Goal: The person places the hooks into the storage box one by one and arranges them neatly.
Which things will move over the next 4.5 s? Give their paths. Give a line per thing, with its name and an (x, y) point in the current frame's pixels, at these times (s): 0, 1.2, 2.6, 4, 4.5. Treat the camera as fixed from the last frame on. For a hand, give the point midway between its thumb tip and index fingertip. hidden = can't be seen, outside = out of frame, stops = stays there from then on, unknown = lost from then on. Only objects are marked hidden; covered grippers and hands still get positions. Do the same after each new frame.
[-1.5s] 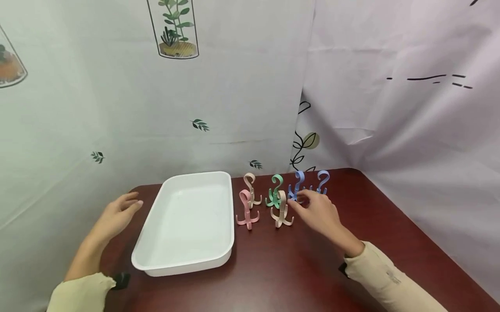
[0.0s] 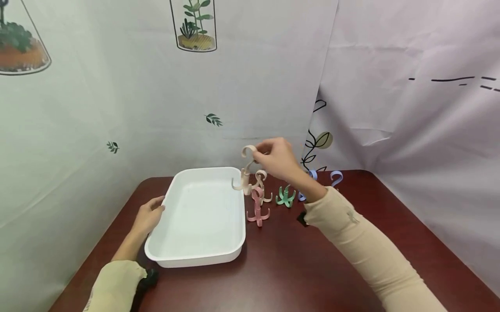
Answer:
beige plastic hook: (245, 174) (223, 185) (218, 189) stops
pink plastic hook: (258, 209) (258, 209) (258, 209) (231, 183) (210, 182)
right hand: (248, 153) (222, 171) (248, 182) (223, 163) (204, 166)

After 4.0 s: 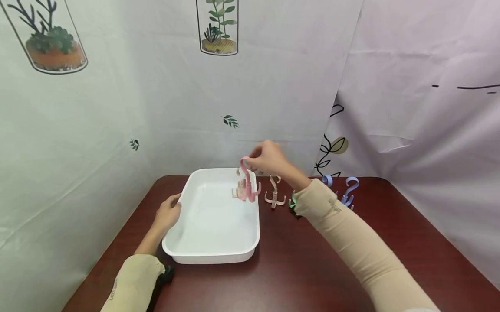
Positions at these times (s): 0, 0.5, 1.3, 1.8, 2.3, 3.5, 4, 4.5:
pink plastic hook: (248, 183) (226, 181) (215, 186) stops
green plastic hook: (293, 204) (293, 204) (293, 204) (293, 204) (293, 204) (290, 182) (258, 180) (244, 193)
right hand: (242, 162) (221, 165) (208, 171) (219, 171) (271, 165) (292, 162) (256, 160) (242, 174)

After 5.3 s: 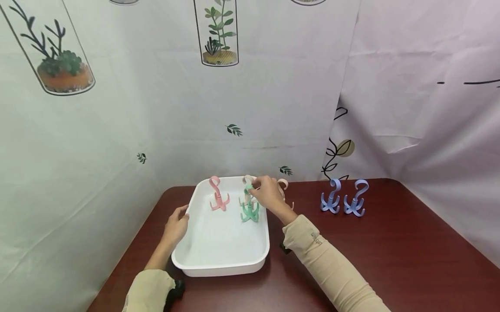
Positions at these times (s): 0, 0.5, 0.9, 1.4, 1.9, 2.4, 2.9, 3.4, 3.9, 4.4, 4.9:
beige plastic hook: (284, 190) (284, 190) (283, 202) (277, 183) (236, 187) (221, 201) (222, 206) stops
right hand: (245, 189) (270, 175) (280, 185) (270, 163) (232, 164) (215, 182) (214, 187) (214, 194) (214, 195) (242, 183) (313, 174)

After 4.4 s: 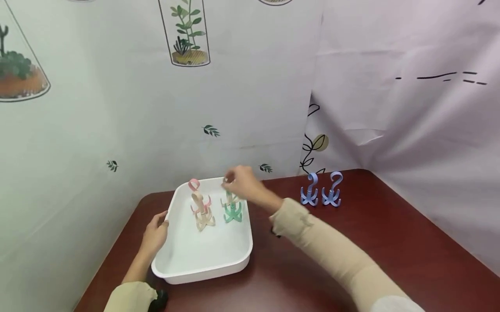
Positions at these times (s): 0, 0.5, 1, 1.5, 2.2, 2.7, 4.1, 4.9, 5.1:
blue plastic hook: (310, 191) (310, 191) (310, 191) (307, 192) (299, 189) (273, 186) (229, 219) stops
right hand: (220, 185) (291, 170) (308, 173) (309, 179) (300, 173) (273, 169) (223, 204) stops

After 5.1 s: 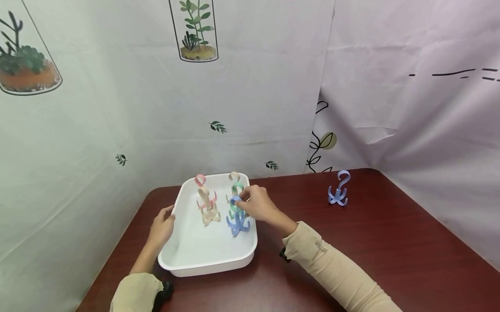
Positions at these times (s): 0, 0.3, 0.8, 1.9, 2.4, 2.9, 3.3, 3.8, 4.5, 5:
blue plastic hook: (339, 190) (339, 190) (339, 190) (340, 190) (336, 190) (330, 185) (311, 180) (271, 183) (220, 196) (211, 214)
right hand: (232, 204) (233, 204) (243, 197) (341, 169) (342, 172) (333, 166) (310, 158) (270, 158) (212, 171) (201, 194)

